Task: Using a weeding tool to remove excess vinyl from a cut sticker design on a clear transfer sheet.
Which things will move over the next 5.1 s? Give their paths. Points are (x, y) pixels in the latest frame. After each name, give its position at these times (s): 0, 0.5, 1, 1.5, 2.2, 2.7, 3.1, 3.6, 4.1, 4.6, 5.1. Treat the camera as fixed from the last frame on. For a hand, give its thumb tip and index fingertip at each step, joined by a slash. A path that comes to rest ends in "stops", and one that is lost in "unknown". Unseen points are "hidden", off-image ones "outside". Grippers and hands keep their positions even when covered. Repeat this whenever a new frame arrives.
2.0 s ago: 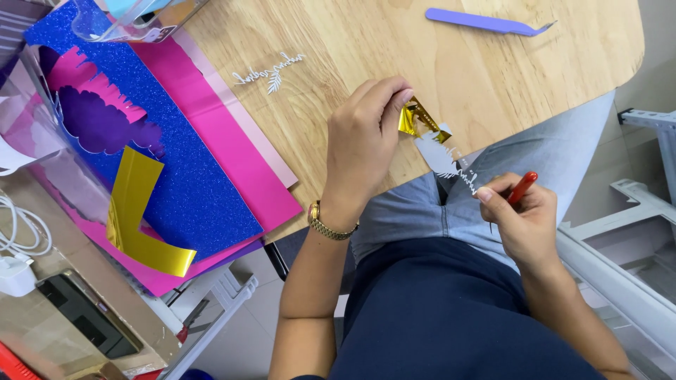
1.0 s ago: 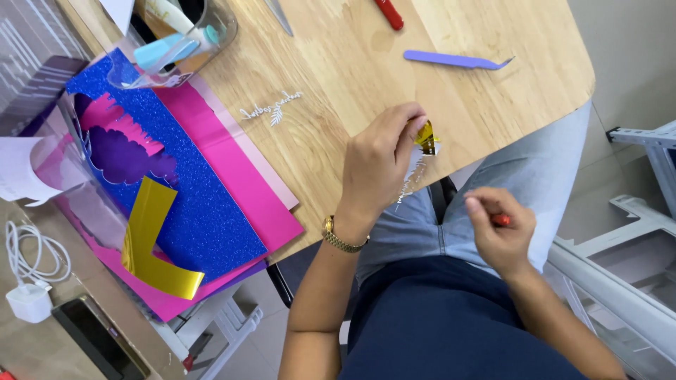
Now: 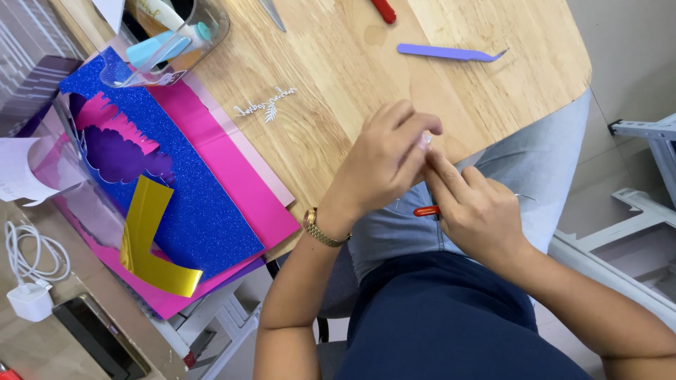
red-handled weeding hook: (456, 206) (460, 205) (461, 201) (461, 201) (461, 202) (458, 201) (454, 192) (456, 192) (465, 188) stops
crumpled gold vinyl scrap: (408, 136) (411, 139) (415, 142) (407, 142) (401, 144) (403, 153) (401, 148) (406, 150) (404, 153) (401, 157) (412, 167)
left hand: (426, 136)/(442, 129) (422, 141)/(419, 135) (416, 135)/(407, 137) (403, 137)/(397, 139) (392, 143)/(385, 146) (398, 161)/(390, 162) (393, 159)/(390, 154) (398, 151)/(411, 136) (401, 152)/(402, 153) (394, 153)/(397, 152) (401, 158)/(409, 152)
right hand: (452, 194)/(428, 162) (448, 191)/(424, 159) (447, 189)/(423, 156) (445, 189)/(422, 155) (445, 188)/(422, 157) (444, 189)/(421, 155) (440, 183)/(415, 145) (440, 183)/(415, 146) (437, 187)/(414, 142) (441, 187)/(415, 144) (449, 184)/(425, 156)

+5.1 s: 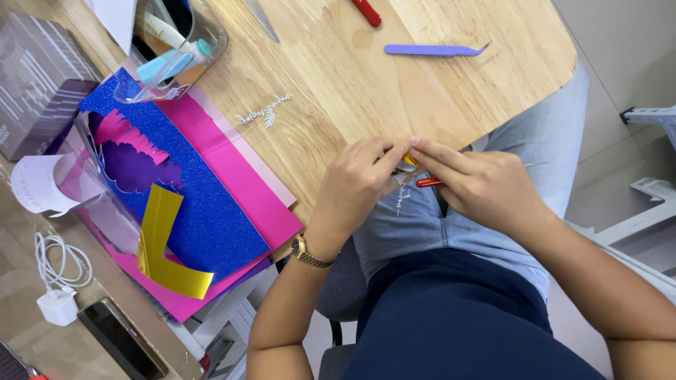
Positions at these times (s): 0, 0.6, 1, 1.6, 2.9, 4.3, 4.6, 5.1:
red-handled weeding hook: (463, 175) (458, 186) (448, 191) (465, 180) (543, 180) (480, 176) stops
clear transfer sheet with white lettering and leaf: (404, 179) (402, 177) (406, 174) (400, 182) (407, 165) (402, 161) stops
crumpled gold vinyl scrap: (407, 161) (406, 166) (402, 166) (405, 176) (410, 173) (400, 171) stops
left hand: (395, 154)/(403, 147) (393, 157)/(401, 154) (398, 156)/(399, 144) (396, 165)/(405, 161) (398, 161)/(400, 165) (389, 159)/(392, 165) stops
right hand: (445, 177)/(419, 151) (434, 179)/(411, 148) (424, 187)/(411, 146) (443, 178)/(413, 162) (593, 166)/(516, 172) (451, 181)/(443, 169) (451, 181)/(438, 168) (458, 181)/(440, 169)

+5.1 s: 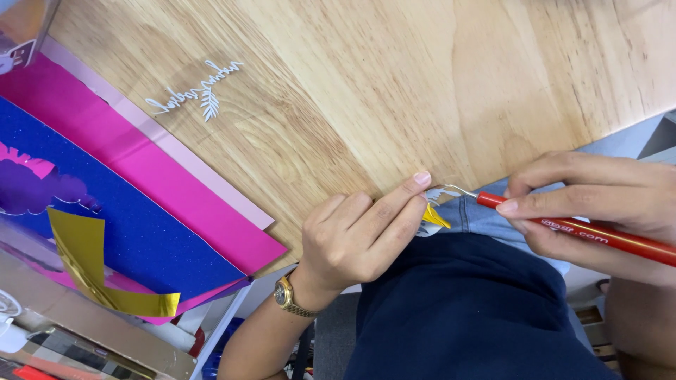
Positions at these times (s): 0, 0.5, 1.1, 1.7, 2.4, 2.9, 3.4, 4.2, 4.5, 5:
red-handled weeding hook: (570, 226) (573, 220) (575, 216) (577, 239) (571, 248) (578, 251) (566, 259) (490, 231) stops
clear transfer sheet with white lettering and leaf: (435, 201) (435, 203) (436, 203) (436, 203) (439, 202) (439, 202) (438, 201) (430, 218) (428, 222) (419, 232)
crumpled gold vinyl scrap: (432, 217) (432, 219) (430, 223) (432, 221) (435, 218) (434, 220) (435, 220) (428, 237) (417, 246) (405, 252)
left hand: (415, 200)/(415, 200) (414, 199)/(417, 198) (418, 200)/(414, 204) (412, 200)/(416, 203) (426, 192)/(436, 186) (417, 199)/(425, 198) (421, 196)/(434, 191) (418, 216)/(429, 207) (412, 231)/(415, 224) (394, 247)/(404, 238)
right hand: (520, 224)/(497, 207) (520, 220)/(492, 202) (520, 219)/(500, 203) (518, 224)/(516, 211) (506, 224)/(506, 222) (518, 221)/(522, 221) (505, 232)/(507, 226) (462, 221)/(466, 227) (466, 219)/(468, 229) (464, 216)/(470, 231)

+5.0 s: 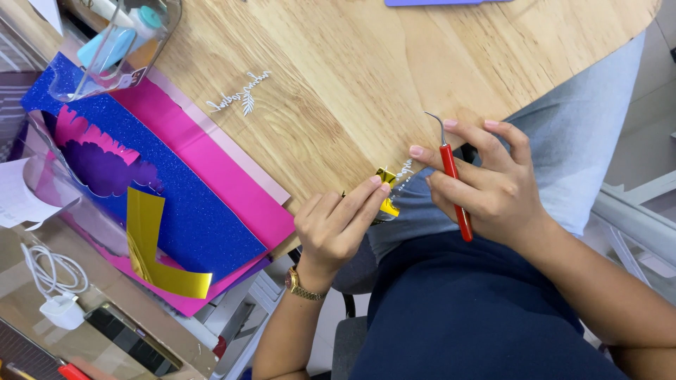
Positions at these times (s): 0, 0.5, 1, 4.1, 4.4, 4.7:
red-handled weeding hook: (454, 183) (455, 179) (456, 177) outside outside outside
clear transfer sheet with white lettering and leaf: (397, 183) (394, 180) (393, 182) (393, 143) stops
crumpled gold vinyl scrap: (387, 196) (381, 204) (368, 225) hidden hidden hidden
left hand: (378, 193)/(385, 185) (375, 199)/(379, 196) (358, 210)/(365, 207) unknown
right hand: (431, 168)/(440, 183) (428, 167)/(440, 181) (430, 165)/(442, 182) outside outside outside

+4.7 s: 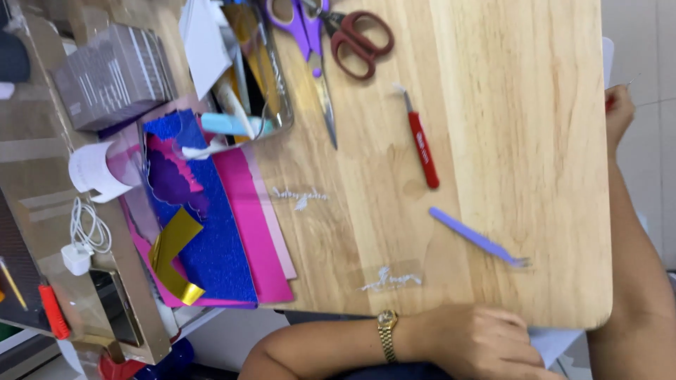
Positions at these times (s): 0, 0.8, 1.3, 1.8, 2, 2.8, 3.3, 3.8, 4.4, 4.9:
red-handled weeding hook: (615, 91) (433, 356) (408, 325) (398, 322) (406, 318) (398, 319) (403, 323) (399, 324) (412, 331) (395, 339)
clear transfer sheet with white lettering and leaf: (390, 279) (399, 266) (408, 265) stops
left hand: (527, 373)/(555, 377) (354, 302)/(355, 287) (367, 297)/(370, 279) (368, 299)/(370, 280) (367, 298)/(372, 280) (369, 297)/(372, 281) (368, 298)/(371, 281) (368, 298)/(373, 281) (367, 299)/(370, 282) (348, 297)/(352, 287)
right hand: (594, 101)/(606, 108) (418, 323)/(426, 327) (394, 289)/(399, 299) (387, 288)/(391, 295) (396, 281)/(401, 292) (390, 285)/(392, 295) (395, 289)/(399, 301) (391, 289)/(398, 300) (404, 296)/(412, 304) (385, 308)/(392, 314)

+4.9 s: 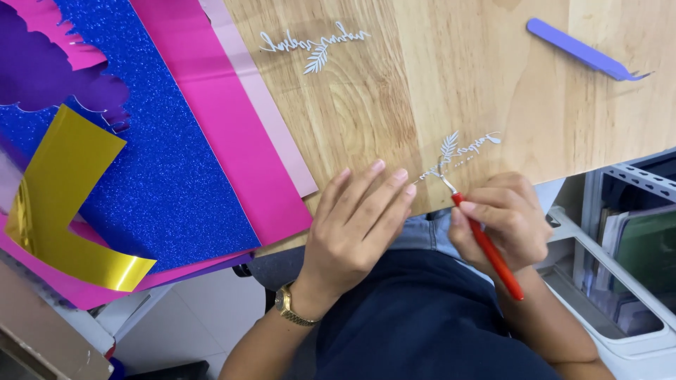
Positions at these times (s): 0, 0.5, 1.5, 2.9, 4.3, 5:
red-handled weeding hook: (482, 237) (458, 235) (455, 239) (603, 234) (518, 215) (518, 216)
clear transfer sheet with white lettering and leaf: (455, 154) (453, 153) (453, 153) (467, 151) (467, 128) (467, 126)
left hand: (407, 205)/(412, 189) (406, 197)/(411, 187) (406, 196)/(407, 190) (470, 211)/(499, 179) (458, 159)/(466, 142) (456, 156)/(465, 139)
right hand: (454, 206)/(466, 210) (434, 205)/(445, 210) (434, 208)/(446, 212) (556, 192)/(574, 198) (483, 200)/(507, 192) (481, 198)/(505, 195)

